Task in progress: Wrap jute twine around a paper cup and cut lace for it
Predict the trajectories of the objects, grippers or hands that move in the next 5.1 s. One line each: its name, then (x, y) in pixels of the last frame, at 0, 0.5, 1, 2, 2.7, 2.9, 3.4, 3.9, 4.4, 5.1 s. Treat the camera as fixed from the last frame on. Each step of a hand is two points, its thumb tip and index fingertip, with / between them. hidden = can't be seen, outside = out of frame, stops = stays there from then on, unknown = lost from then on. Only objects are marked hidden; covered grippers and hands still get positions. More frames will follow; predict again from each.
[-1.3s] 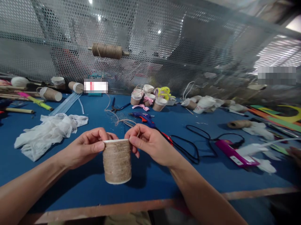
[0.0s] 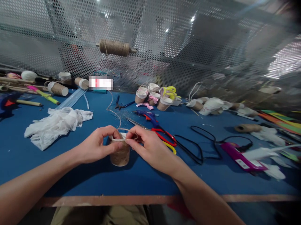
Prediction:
twine-wrapped paper cup: (120, 151) (120, 146) (121, 147) (121, 138) stops
blue hot glue gun: (148, 116) (148, 116) (148, 116) (153, 114) (151, 136) (151, 137) (151, 137) (150, 138) (155, 133) (155, 134)
jute twine strand: (121, 126) (122, 121) (100, 108) (106, 113) stops
left hand: (124, 143)/(118, 145) (121, 139)/(117, 143) (124, 141)/(121, 144) (116, 131)/(113, 135) stops
right hand: (127, 140)/(127, 142) (127, 136)/(123, 125) (104, 116)/(102, 118) (147, 125)/(147, 128) (146, 146)/(139, 145) (151, 148)/(136, 147) (150, 148)/(139, 148) (153, 150)/(136, 148) (151, 143)/(144, 142) (154, 147)/(143, 144)

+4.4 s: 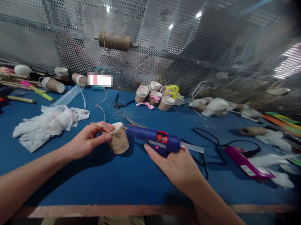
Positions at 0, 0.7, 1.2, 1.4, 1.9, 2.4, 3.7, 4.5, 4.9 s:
twine-wrapped paper cup: (118, 139) (119, 139) (118, 139) (118, 139) (118, 139) (118, 139) (117, 143) (115, 149) (117, 154)
blue hot glue gun: (155, 138) (154, 139) (154, 143) (151, 144) (154, 140) (154, 136) (147, 109) (147, 113) (146, 118)
jute twine strand: (103, 112) (103, 112) (103, 112) (103, 112) (103, 112) (103, 112) (103, 112) (117, 116) (122, 120)
left hand: (113, 134)/(111, 138) (113, 134)/(111, 138) (114, 135)/(112, 138) (114, 135)/(111, 138) (113, 134)/(111, 138) (113, 135)/(109, 139) (112, 137)/(110, 139) (114, 139)/(108, 141) (114, 142)/(109, 146)
right hand: (150, 147)/(142, 146) (153, 152)/(141, 147) (157, 153)/(139, 150) (153, 154)/(137, 152) (151, 151)/(140, 146) (147, 142)/(142, 141) (145, 111)/(146, 113) (125, 126)/(124, 130) (131, 131)/(130, 131)

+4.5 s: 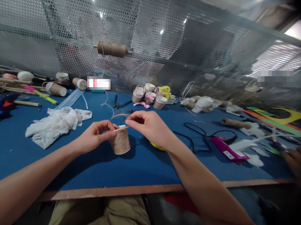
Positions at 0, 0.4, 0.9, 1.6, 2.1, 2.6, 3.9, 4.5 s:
twine-wrapped paper cup: (120, 140) (122, 144) (124, 147) (124, 152) (125, 153) (122, 149) (122, 145) (121, 137)
jute twine strand: (119, 115) (123, 118) (123, 120) (122, 120) (120, 122) (121, 123) (92, 123) (114, 118)
left hand: (119, 132)/(114, 135) (119, 134)/(114, 138) (118, 136)/(115, 141) (117, 137)/(115, 141) (123, 145)/(119, 145) (122, 141)/(118, 144) (121, 137)/(118, 139) (118, 132)/(114, 136)
right hand: (127, 121)/(126, 124) (132, 125)/(131, 125) (131, 130)/(130, 129) (130, 131)/(132, 134) (124, 136)/(126, 140) (126, 136)/(126, 138) (98, 115)/(93, 113) (141, 114)/(143, 112)

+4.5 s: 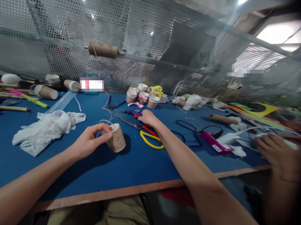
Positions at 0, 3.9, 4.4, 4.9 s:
blue hot glue gun: (136, 113) (145, 137) stops
right hand: (135, 114)/(137, 112) (141, 145)/(133, 146) (144, 145)/(132, 146) (145, 145)/(132, 148)

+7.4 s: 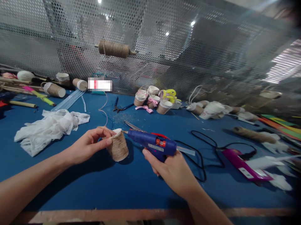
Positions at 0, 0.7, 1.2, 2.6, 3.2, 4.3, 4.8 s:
twine-wrapped paper cup: (118, 146) (113, 148) (110, 152) (112, 156) (115, 160) (118, 160) (117, 156)
blue hot glue gun: (152, 142) (141, 111) hidden (142, 120) stops
jute twine strand: (106, 119) (106, 119) (104, 123) (121, 122) (123, 123) (121, 124) (120, 125)
left hand: (113, 139)/(110, 143) (111, 140)/(105, 143) (112, 143)/(107, 145) (111, 143)/(105, 148) (109, 147)/(105, 153) (120, 152)/(117, 152) (119, 147)/(115, 151)
right hand: (144, 148)/(146, 157) (137, 114)/(138, 113) (111, 130)/(113, 133) (128, 130)/(132, 138) (127, 133)/(131, 138) (120, 138)/(127, 142) (120, 139)/(127, 144)

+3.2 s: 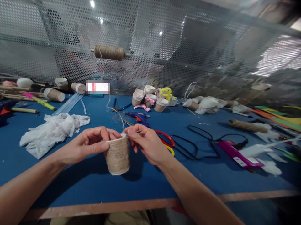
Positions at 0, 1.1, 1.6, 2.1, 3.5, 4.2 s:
twine-wrapped paper cup: (117, 155) (119, 156) (119, 152) (115, 153) (115, 139) (115, 139)
blue hot glue gun: (139, 117) (139, 117) (139, 117) (139, 117) (150, 130) (144, 139)
jute twine strand: (122, 121) (120, 123) (120, 124) (131, 129) (112, 117) (112, 117)
left hand: (111, 143)/(107, 149) (121, 148)/(118, 149) (120, 144)/(117, 148) (115, 144)/(110, 148) (110, 133)/(107, 137) (112, 134)/(107, 138)
right hand: (127, 130)/(131, 135) (120, 136)/(127, 139) (120, 137)/(127, 141) (136, 111)/(137, 118) (140, 138)/(140, 144) (137, 150)/(135, 149)

